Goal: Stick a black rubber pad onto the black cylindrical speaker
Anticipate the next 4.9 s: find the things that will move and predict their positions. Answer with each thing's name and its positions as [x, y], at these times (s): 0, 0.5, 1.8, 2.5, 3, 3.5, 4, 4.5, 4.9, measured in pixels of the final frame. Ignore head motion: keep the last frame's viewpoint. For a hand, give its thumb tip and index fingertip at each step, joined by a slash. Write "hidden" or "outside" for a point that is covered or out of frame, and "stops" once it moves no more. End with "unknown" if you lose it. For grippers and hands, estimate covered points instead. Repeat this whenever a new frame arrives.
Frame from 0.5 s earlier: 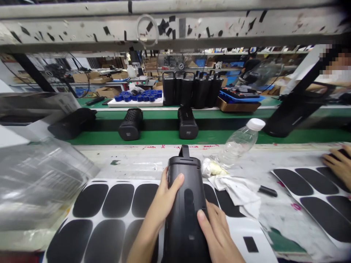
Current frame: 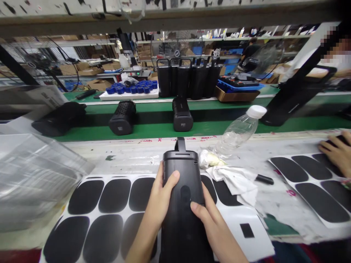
black cylindrical speaker with handle: [184, 208] [182, 207] [182, 205] [182, 205] [181, 203] stops
left hand: [176, 168]/[168, 158] [175, 163]/[170, 159] [186, 227]/[164, 186] [186, 223]/[163, 184] [186, 221]/[164, 184] [185, 218]/[164, 183] stops
right hand: [192, 195]/[197, 180] [190, 193]/[196, 179] [191, 187]/[190, 195] [195, 186]/[190, 187] [192, 194]/[186, 192] [196, 185]/[193, 190] [210, 204]/[208, 218] unknown

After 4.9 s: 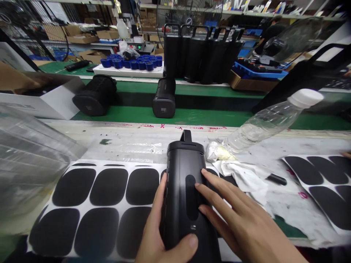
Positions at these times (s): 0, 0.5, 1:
right hand: [207, 204]/[197, 187] [210, 210]/[196, 191] [212, 212]/[199, 198]

